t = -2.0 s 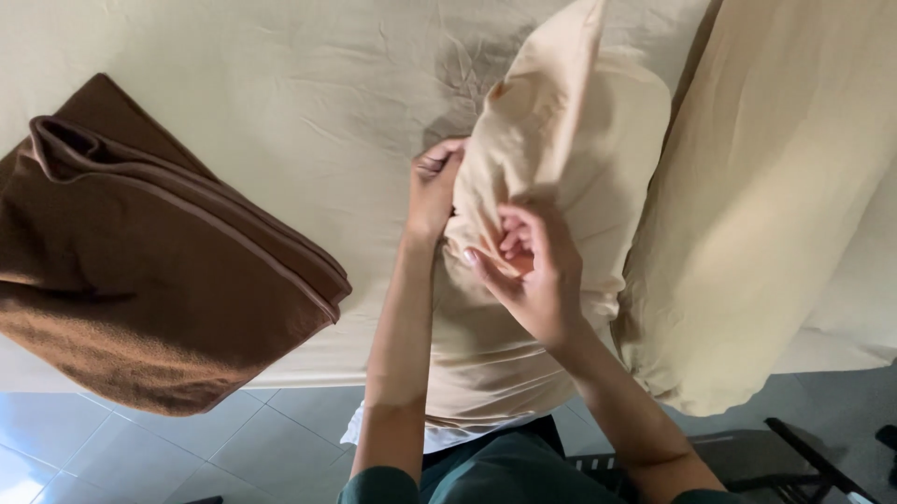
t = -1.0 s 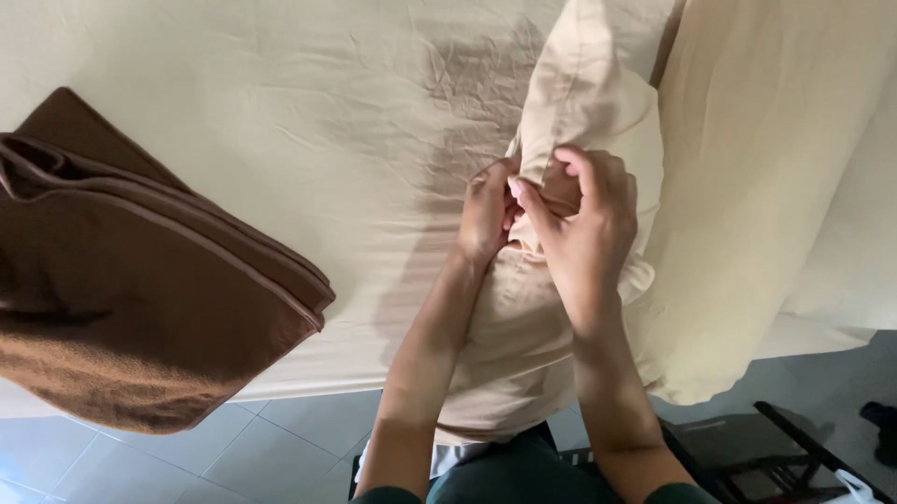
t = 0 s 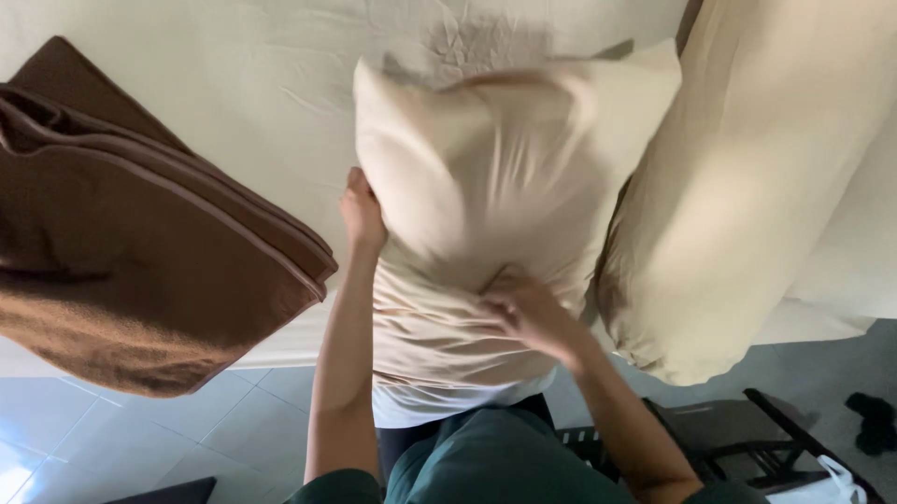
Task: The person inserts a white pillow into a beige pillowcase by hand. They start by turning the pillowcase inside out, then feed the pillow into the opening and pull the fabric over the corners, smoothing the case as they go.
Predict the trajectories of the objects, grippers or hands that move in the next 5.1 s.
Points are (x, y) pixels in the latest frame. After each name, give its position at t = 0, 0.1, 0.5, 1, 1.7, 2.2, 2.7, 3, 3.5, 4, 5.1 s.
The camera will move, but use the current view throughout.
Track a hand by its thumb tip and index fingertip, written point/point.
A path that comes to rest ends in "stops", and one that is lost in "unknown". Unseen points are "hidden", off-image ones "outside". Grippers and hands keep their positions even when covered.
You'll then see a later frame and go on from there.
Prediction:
beige pillowcase: (491, 224) (475, 228) (471, 211) (480, 213) (477, 236) (476, 231) (536, 224) (461, 267) (463, 199) (462, 229) (369, 294)
white pillow: (435, 402) (431, 404) (451, 406) (456, 414) (460, 426) (459, 427) (470, 450) outside (477, 443) (475, 466) (400, 450)
left hand: (377, 181)/(389, 180) (365, 183)/(374, 181) (366, 185)/(376, 174) (434, 256)/(392, 192) (472, 305)/(467, 303) (427, 341)/(417, 327) (438, 316)/(434, 351) (481, 378)/(488, 383) (468, 309)/(439, 276) (433, 339)/(434, 353) (494, 361)/(405, 366)
right hand: (482, 299)/(483, 300) (465, 306)/(454, 298) (542, 248)/(542, 226) (516, 289)/(509, 276) (563, 311)/(562, 298) (495, 351)/(493, 345) (472, 288)/(491, 261) (521, 407)/(513, 404) (559, 266)/(560, 240) (506, 341)/(506, 334) (481, 482)/outside

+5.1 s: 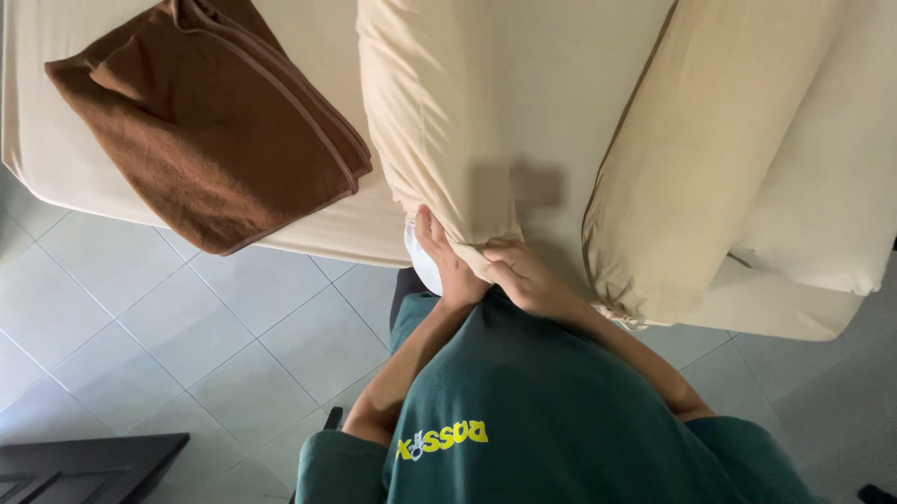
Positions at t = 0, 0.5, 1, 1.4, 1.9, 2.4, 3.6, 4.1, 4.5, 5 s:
beige pillowcase: (437, 112) (402, 108) (374, 106) (359, 115) (405, 97) (405, 78) (465, 119) (502, 102) (572, 112) (569, 116)
white pillow: (423, 258) (448, 259) (364, 234) (375, 237) (371, 208) (374, 183) (551, 273) (519, 238) (565, 241) (545, 246)
left hand: (501, 237)/(438, 207) (446, 244)/(414, 236) (436, 250)/(381, 240) (390, 237)/(388, 237) (418, 216)/(439, 216) (472, 159)/(465, 176) (482, 242)/(439, 193) (528, 196)/(534, 190) (548, 248)/(537, 187) (525, 217)/(539, 204)
right hand: (483, 260)/(497, 282) (487, 222)/(486, 214) (419, 226)/(417, 213) (487, 174)/(476, 174) (502, 195)/(506, 198) (533, 211)/(537, 242) (460, 259)/(468, 266) (574, 217)/(567, 219) (624, 229)/(629, 221) (577, 223)/(582, 214)

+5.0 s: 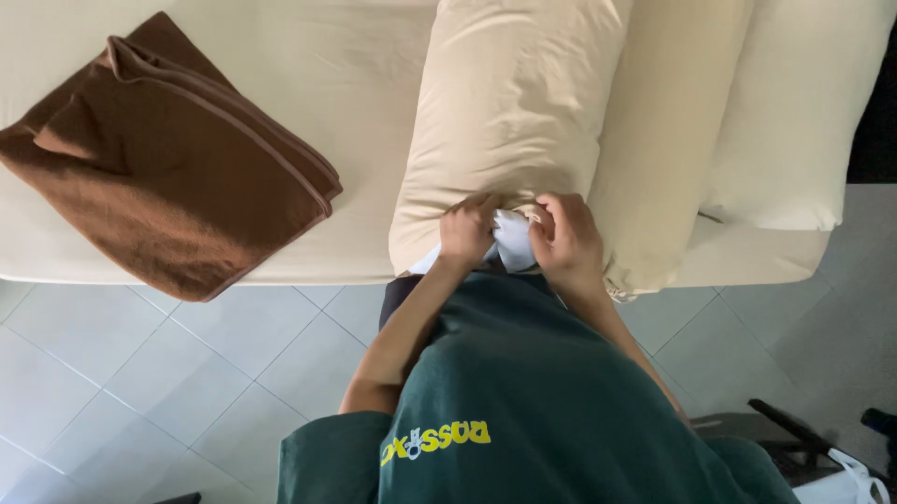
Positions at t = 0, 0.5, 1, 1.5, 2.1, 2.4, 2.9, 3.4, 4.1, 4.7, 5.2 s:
beige pillowcase: (507, 112) (479, 158) (486, 182) (489, 189) (485, 201) (490, 193) (488, 183) (491, 175) (484, 183) (481, 188) (489, 188)
white pillow: (510, 241) (532, 310) (515, 341) (521, 314) (513, 326) (514, 315) (515, 296) (517, 273) (527, 300) (528, 312) (535, 330)
left hand: (488, 215)/(498, 200) (519, 322)/(515, 302) (417, 152)/(386, 156) (428, 109)/(418, 113) (419, 102)/(422, 103) (420, 116)/(427, 119) (436, 106)/(445, 113) (443, 119)/(452, 126) (414, 163)/(419, 158) (413, 183)/(416, 181) (397, 231)/(396, 233)
right hand: (533, 215)/(536, 205) (569, 263)/(569, 261) (542, 178)/(539, 177) (532, 120)/(537, 112) (491, 86)/(494, 92) (476, 83)/(479, 81) (473, 127)/(477, 129) (459, 154)/(457, 147) (518, 153)/(524, 133) (494, 178)/(492, 177) (442, 182)/(441, 155)

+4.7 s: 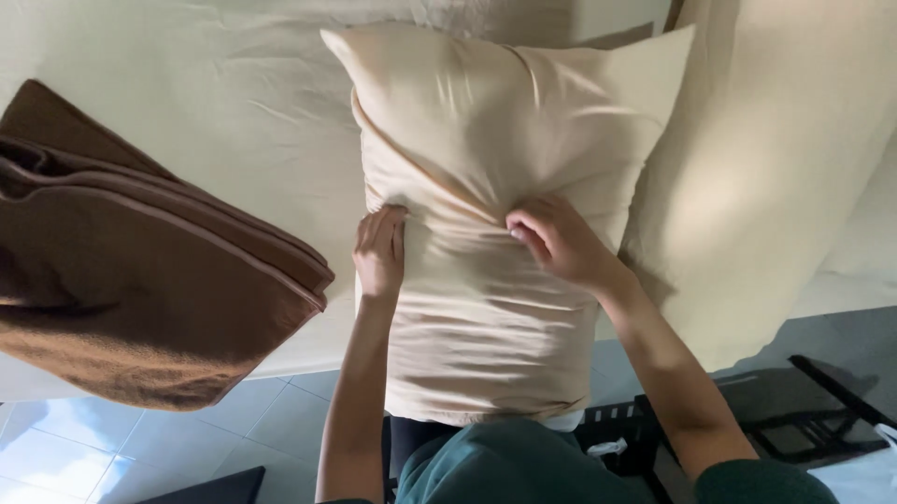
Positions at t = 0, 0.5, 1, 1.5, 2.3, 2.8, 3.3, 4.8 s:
beige pillowcase: (493, 231) (504, 215) (504, 225) (492, 230) (467, 205) (414, 241) (404, 243) (380, 297)
white pillow: (561, 421) (569, 421) (568, 426) (567, 432) (561, 418) (461, 474) (463, 449) (462, 453)
left hand: (403, 216)/(406, 212) (391, 271)/(390, 272) (411, 201)/(394, 199) (403, 236)/(392, 259) (418, 260)/(359, 229) (405, 246)/(387, 263) (394, 246)/(396, 267) (443, 448)/(393, 376)
right hand: (511, 235)/(507, 230) (439, 220)/(435, 187) (437, 398)/(446, 402) (558, 207)/(563, 196) (572, 278)/(569, 308) (436, 367)/(447, 343) (383, 205)/(352, 168) (490, 435)/(478, 367)

